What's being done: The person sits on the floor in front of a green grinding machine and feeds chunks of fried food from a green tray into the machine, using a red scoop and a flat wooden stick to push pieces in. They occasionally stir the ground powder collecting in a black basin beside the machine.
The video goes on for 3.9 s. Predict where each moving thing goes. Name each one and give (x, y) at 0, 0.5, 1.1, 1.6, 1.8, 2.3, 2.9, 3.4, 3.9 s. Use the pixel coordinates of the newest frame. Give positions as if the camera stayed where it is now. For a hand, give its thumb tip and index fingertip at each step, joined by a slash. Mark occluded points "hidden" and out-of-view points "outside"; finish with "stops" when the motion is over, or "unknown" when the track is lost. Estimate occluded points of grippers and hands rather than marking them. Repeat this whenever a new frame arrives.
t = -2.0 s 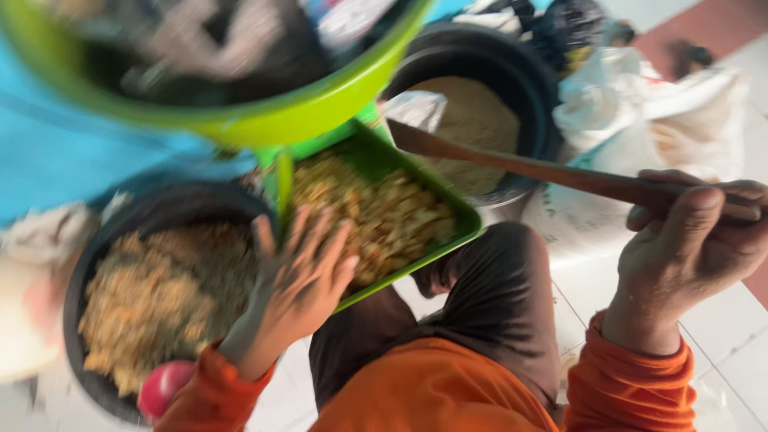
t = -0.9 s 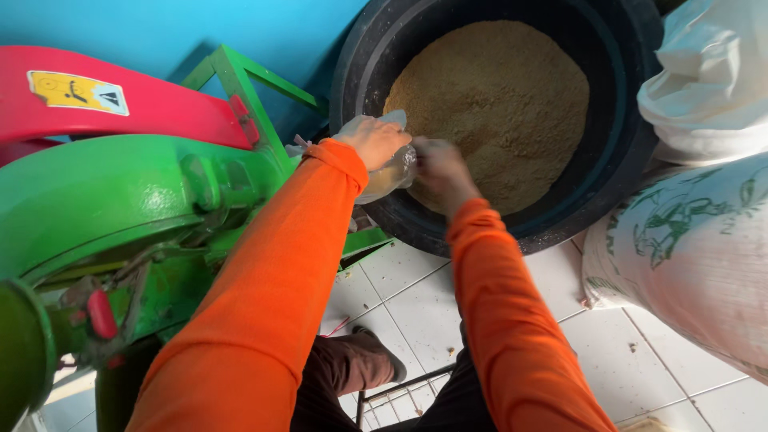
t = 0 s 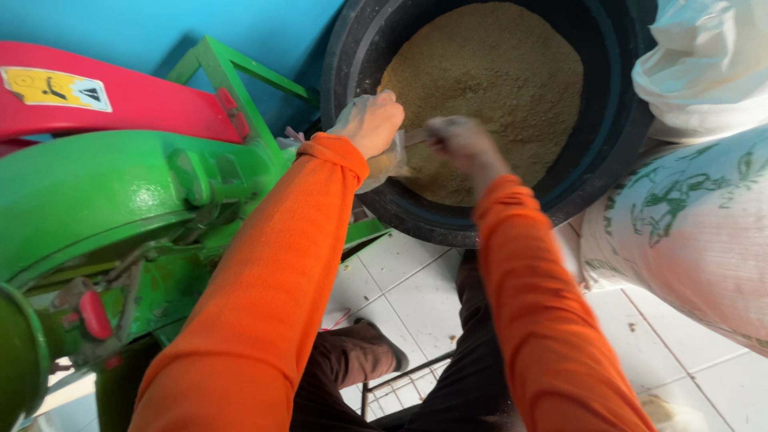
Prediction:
flat wooden stick: (420, 138) hidden hidden (487, 166) (473, 191) (394, 210) (398, 206) (406, 203) (420, 187)
clear plastic bag: (379, 158) (362, 169) (370, 166) (383, 161) (383, 161) (372, 155) (382, 162) (382, 165) (361, 157)
left hand: (396, 117)/(401, 119) (386, 124)/(390, 124) (406, 121)/(414, 112) (400, 137)/(402, 135) (398, 129)/(401, 123) (382, 114)/(389, 89) (401, 123)/(416, 104) (395, 134)/(410, 117) (383, 284)/(398, 238)
right hand: (409, 105)/(411, 121) (300, 116)/(290, 122) (356, 130)/(346, 124) (519, 156)/(512, 163) (477, 195)/(470, 202) (401, 214)/(397, 222) (406, 208)/(394, 199) (415, 197)/(411, 201) (436, 190)/(436, 181)

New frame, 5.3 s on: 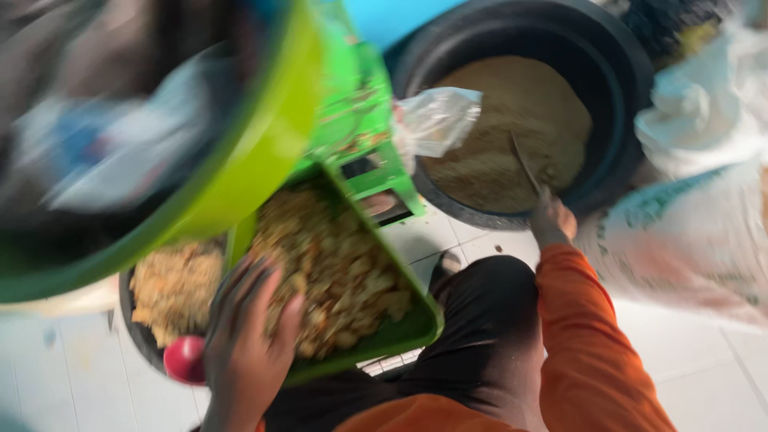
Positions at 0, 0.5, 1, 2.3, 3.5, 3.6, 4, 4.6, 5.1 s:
flat wooden stick: (528, 170) (588, 159) (384, 343) (367, 308) (316, 317) (332, 337) (341, 276) (371, 336) (328, 336)
left hand: (297, 299)/(273, 269) (284, 301)/(284, 277) (295, 279)/(300, 261) (298, 197)/(303, 195) (310, 293)/(310, 286) (310, 292)/(307, 286) (302, 293)/(297, 293) (291, 213)/(304, 197) (302, 260)/(308, 245)
right hand: (539, 196)/(540, 190) (663, 237)/(665, 209) (463, 403)/(433, 364) (443, 374)/(440, 349) (365, 366)/(352, 351) (399, 406)/(379, 381) (377, 324)/(370, 302) (428, 395)/(429, 376) (378, 382)/(369, 371)

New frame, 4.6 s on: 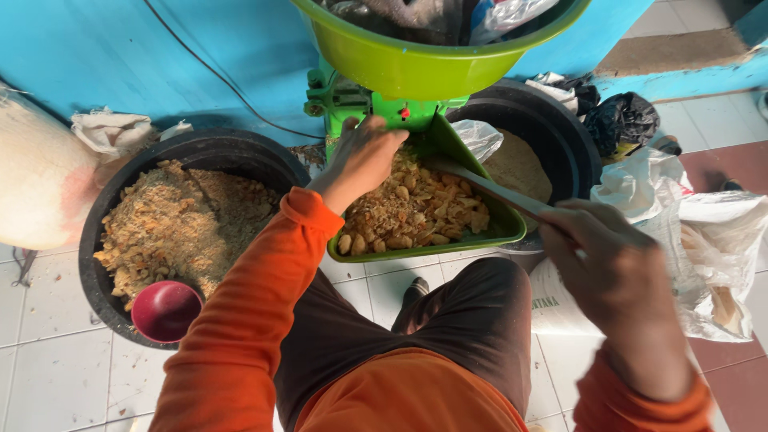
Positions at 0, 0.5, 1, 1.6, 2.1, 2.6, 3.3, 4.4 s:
flat wooden stick: (510, 196) (481, 190) (436, 172) (503, 190) (458, 175) (474, 179) (479, 200) (491, 186)
left hand: (389, 149)/(402, 141) (385, 189)/(385, 183) (403, 192)/(392, 177) (423, 171)/(406, 167) (395, 179)/(380, 169) (397, 172)/(380, 160) (395, 178)/(388, 163) (398, 178)/(395, 173)
right hand: (548, 232)/(553, 217) (513, 224)/(513, 211) (449, 204)/(449, 192) (553, 229)/(556, 214) (479, 210)/(482, 200) (504, 210)/(504, 200) (516, 235)/(519, 225) (540, 245)/(543, 227)

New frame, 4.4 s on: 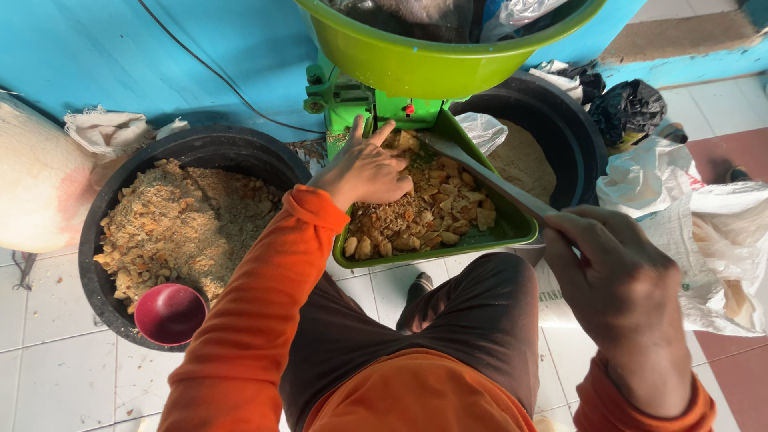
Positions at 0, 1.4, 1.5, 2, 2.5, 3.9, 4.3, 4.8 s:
flat wooden stick: (502, 185) (460, 173) (456, 173) (458, 188) (452, 172) (465, 181) (447, 169) (484, 181)
left hand: (402, 175)/(398, 170) (387, 176)/(382, 174) (388, 177)/(382, 174) (383, 183)/(378, 179) (387, 184)/(386, 169) (391, 189)/(401, 177) stops
right hand: (555, 245)/(558, 227) (475, 210)/(475, 194) (471, 210)/(470, 195) (472, 229)/(473, 210) (478, 215)/(472, 197) (492, 223)/(493, 205) (462, 208)/(463, 193) (517, 216)/(515, 199)

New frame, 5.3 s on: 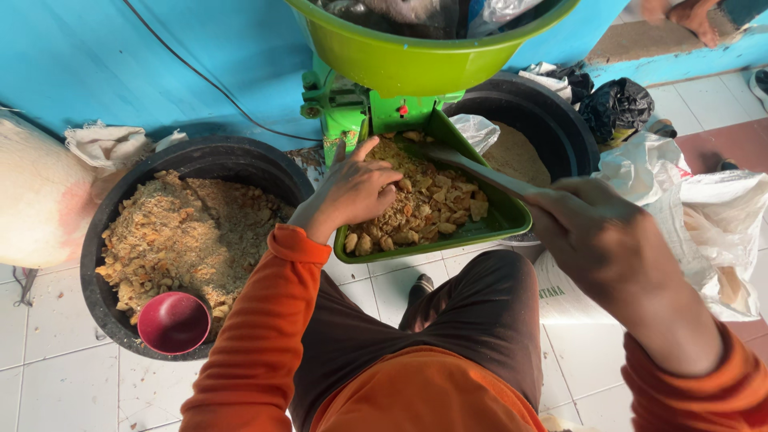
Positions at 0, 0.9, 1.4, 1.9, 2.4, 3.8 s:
flat wooden stick: (498, 179) (441, 161) (472, 175) (442, 163) (542, 186) (550, 205)
left hand: (389, 189)/(400, 179) (390, 193)/(397, 179) (390, 189)/(396, 181) (390, 191)/(397, 182) (395, 197)/(398, 191) (425, 192)/(423, 190)
right hand: (534, 209)/(533, 187) (459, 195)/(456, 180) (510, 211)/(504, 197) (456, 190)/(453, 176) (595, 204)/(582, 182) (606, 246)/(594, 216)

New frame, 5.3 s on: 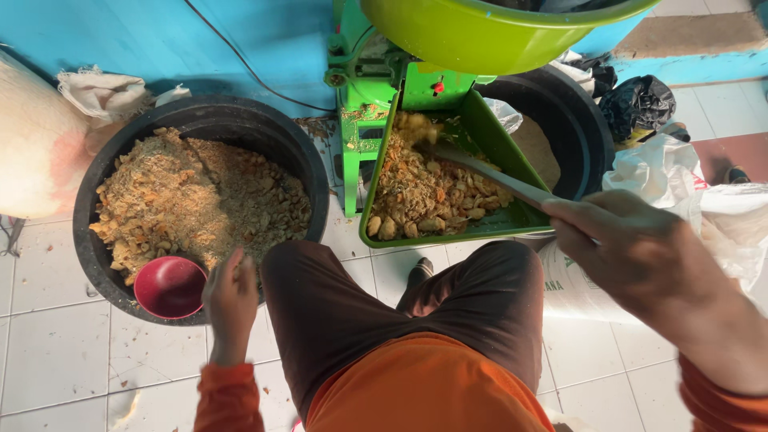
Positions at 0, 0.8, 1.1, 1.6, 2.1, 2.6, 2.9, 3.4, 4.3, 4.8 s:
flat wooden stick: (510, 184) (488, 157) (576, 191) (570, 188) (558, 174) (544, 174) (503, 165) (510, 178) (593, 210) (521, 175)
left hand: (249, 260)/(241, 249) (412, 167)/(402, 168) (408, 137)/(404, 136) (409, 143)/(403, 151) (395, 150)/(392, 155) (398, 148)/(399, 153) (420, 170)/(406, 165) (425, 181)/(415, 168) stops
right hand: (566, 240)/(559, 215) (508, 191)/(506, 175) (642, 250)/(637, 221) (602, 237)/(599, 201) (598, 237)/(600, 210) (564, 205)/(561, 186) (521, 206)/(523, 186) (537, 215)/(535, 197) (630, 255)/(632, 227) (544, 218)/(546, 199)

